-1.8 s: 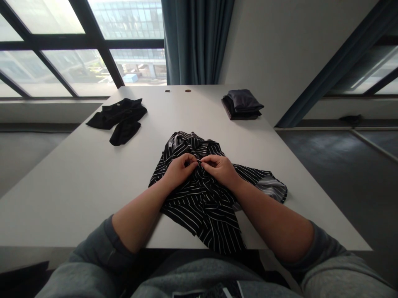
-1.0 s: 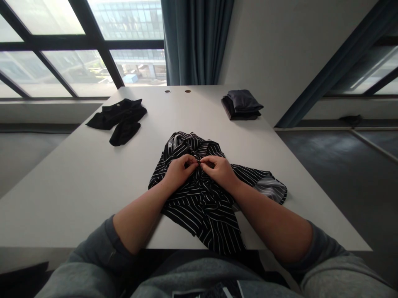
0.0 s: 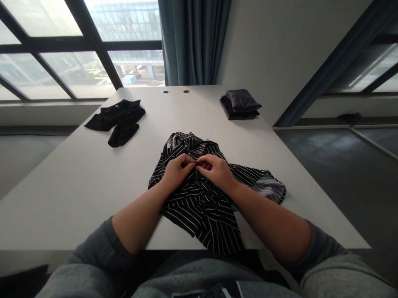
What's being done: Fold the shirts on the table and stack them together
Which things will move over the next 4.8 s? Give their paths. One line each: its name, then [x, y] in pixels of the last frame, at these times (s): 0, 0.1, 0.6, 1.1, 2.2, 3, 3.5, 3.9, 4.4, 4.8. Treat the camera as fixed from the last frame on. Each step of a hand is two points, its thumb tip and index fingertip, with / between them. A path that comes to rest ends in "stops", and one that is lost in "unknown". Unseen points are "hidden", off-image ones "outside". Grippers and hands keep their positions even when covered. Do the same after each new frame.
left hand: [194, 164]/[193, 164] [194, 163]/[193, 164] [195, 163]/[195, 164] [195, 164]/[196, 166] [193, 163]/[187, 166] [189, 162]/[191, 164] [190, 160]/[187, 160] [182, 157]/[182, 155] [172, 155]/[178, 151] [178, 157]/[179, 155]
right hand: [198, 167]/[196, 163] [196, 167]/[196, 163] [200, 163]/[199, 163] [199, 164]/[197, 163] [201, 166]/[203, 166] [197, 168]/[196, 162] [196, 167]/[197, 161] [201, 164]/[201, 165] [199, 171]/[198, 171] [199, 173]/[198, 174]

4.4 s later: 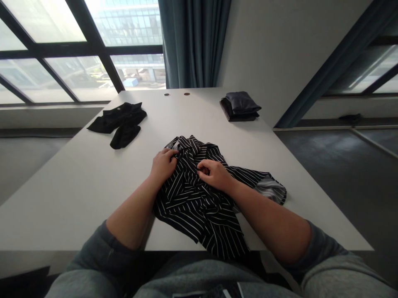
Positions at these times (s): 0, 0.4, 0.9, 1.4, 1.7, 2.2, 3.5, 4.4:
black shirt with white stripes: [201, 193] [201, 193] [201, 193] [200, 193] [199, 190] [200, 183] [196, 181] [181, 186]
left hand: [173, 157]/[179, 153] [179, 158]/[180, 156] [168, 152]/[169, 153] unknown
right hand: [200, 172]/[199, 172] [200, 175]/[199, 176] [197, 183]/[195, 182] [197, 179]/[191, 176] [204, 169]/[204, 160] [228, 154]/[229, 151] [227, 164]/[227, 166] [197, 142]/[198, 141]

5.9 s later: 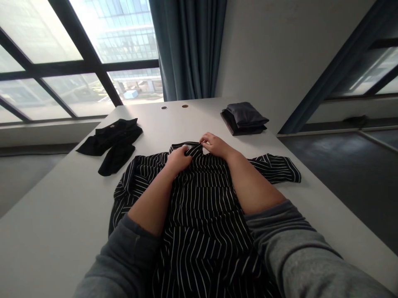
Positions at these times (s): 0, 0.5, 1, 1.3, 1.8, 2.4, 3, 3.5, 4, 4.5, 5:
black shirt with white stripes: [200, 215] [201, 213] [200, 214] [200, 214] [200, 215] [199, 214] [200, 214] [196, 212] [195, 211] [194, 209] [194, 204]
left hand: [191, 156]/[192, 154] [188, 140]/[188, 145] [190, 140]/[188, 146] [185, 138]/[185, 143] [192, 146]/[191, 151] [190, 150]/[191, 147] [174, 141]/[175, 140] [164, 141]/[164, 140] [172, 150]/[172, 146] [173, 151]/[169, 144] [177, 142]/[173, 136]
right hand: [201, 145]/[198, 146] [197, 142]/[192, 139] [196, 144]/[195, 143] [196, 142]/[194, 144] [195, 141]/[189, 140] [194, 145]/[196, 146] [202, 134]/[198, 135] [207, 126]/[204, 125] [199, 141]/[196, 131] [196, 151]/[198, 143] [198, 143]/[201, 137]

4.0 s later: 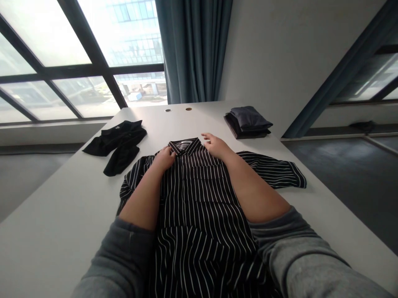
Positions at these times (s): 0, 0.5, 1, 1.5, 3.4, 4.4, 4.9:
black shirt with white stripes: [198, 214] [196, 212] [196, 206] [197, 203] [191, 204] stops
left hand: [176, 152]/[176, 148] [177, 153]/[173, 146] [181, 144]/[176, 138] [181, 143]/[178, 138] [89, 176]/[83, 173] [162, 147]/[156, 142] [142, 177]/[140, 173]
right hand: [202, 144]/[200, 134] [200, 154]/[201, 146] [202, 146]/[205, 139] [202, 142]/[205, 136] [203, 142]/[205, 136] [204, 141]/[206, 135] [215, 156]/[210, 150]

